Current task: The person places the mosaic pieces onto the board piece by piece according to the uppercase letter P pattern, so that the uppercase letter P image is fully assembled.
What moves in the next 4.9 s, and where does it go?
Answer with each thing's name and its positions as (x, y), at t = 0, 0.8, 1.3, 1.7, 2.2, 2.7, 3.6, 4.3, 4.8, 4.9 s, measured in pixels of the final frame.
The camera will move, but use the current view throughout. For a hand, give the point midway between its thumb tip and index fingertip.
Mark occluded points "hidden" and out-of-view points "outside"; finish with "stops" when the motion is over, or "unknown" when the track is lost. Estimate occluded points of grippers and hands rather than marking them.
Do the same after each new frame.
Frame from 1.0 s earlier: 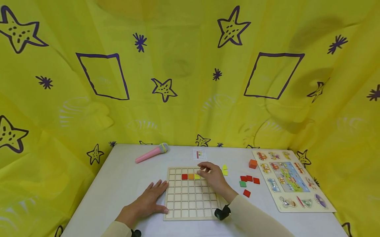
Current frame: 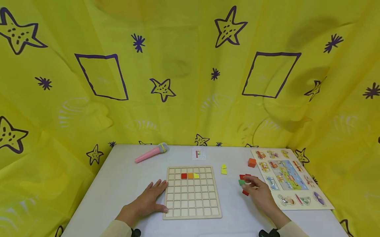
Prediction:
red square mosaic tile: (245, 192) (245, 192) (244, 193) (243, 193) (242, 191) (244, 186) (215, 173) (195, 174) (188, 176) (188, 177)
right hand: (245, 182) (248, 192) (249, 193) (247, 194) (246, 192) (248, 187) (219, 174) (199, 174) (190, 177) (189, 178)

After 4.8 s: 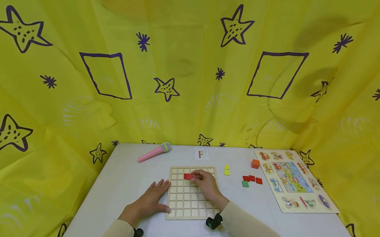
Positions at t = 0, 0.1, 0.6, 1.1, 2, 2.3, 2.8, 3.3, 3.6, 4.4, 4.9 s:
red square mosaic tile: (191, 176) (191, 177) (187, 180) stops
right hand: (193, 178) (192, 179) (191, 182) (190, 183) (190, 182) (190, 181) (196, 176) (218, 172) (235, 171) (263, 178) (259, 185)

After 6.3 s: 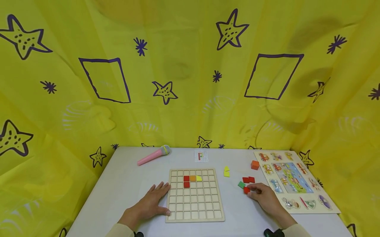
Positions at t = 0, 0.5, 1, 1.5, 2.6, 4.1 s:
red square mosaic tile: (246, 190) (248, 185) (237, 180) (224, 175) (200, 173) (187, 189)
right hand: (250, 191) (252, 187) (242, 181) (229, 176) (205, 174) (191, 191)

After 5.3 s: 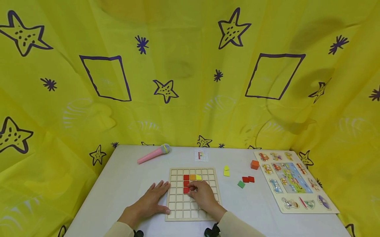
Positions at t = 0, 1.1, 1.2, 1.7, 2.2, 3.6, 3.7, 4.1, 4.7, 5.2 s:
red square mosaic tile: (251, 179) (251, 179) (251, 179) (251, 179) (251, 179) (248, 187) (247, 187) (245, 191) (245, 191) (246, 188)
right hand: (190, 191) (192, 187) (193, 185) (212, 177) (242, 175) (251, 188) (250, 188) (249, 191) (249, 192) (250, 189)

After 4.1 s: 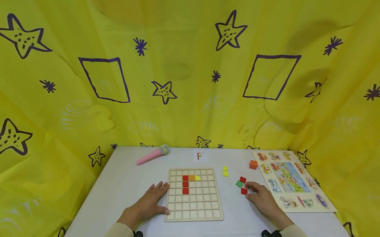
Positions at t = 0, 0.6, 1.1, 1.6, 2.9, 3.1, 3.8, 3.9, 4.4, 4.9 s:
red square mosaic tile: (244, 191) (243, 191) (244, 188) (238, 184) (215, 179) (212, 179) (200, 182) (198, 182) (193, 186) (189, 192)
right hand: (248, 191) (248, 192) (249, 189) (243, 186) (219, 180) (216, 181) (203, 183) (202, 184) (196, 188) (193, 193)

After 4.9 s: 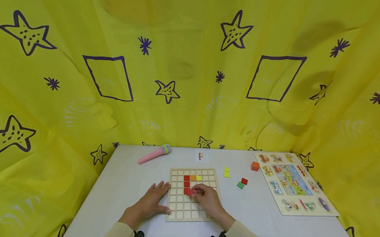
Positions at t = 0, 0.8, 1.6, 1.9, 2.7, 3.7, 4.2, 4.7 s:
red square mosaic tile: (244, 182) (244, 182) (244, 182) (244, 182) (244, 182) (245, 182) (247, 187) (246, 192)
right hand: (194, 194) (190, 199) (190, 199) (190, 198) (214, 180) (248, 181) (251, 186) (251, 192)

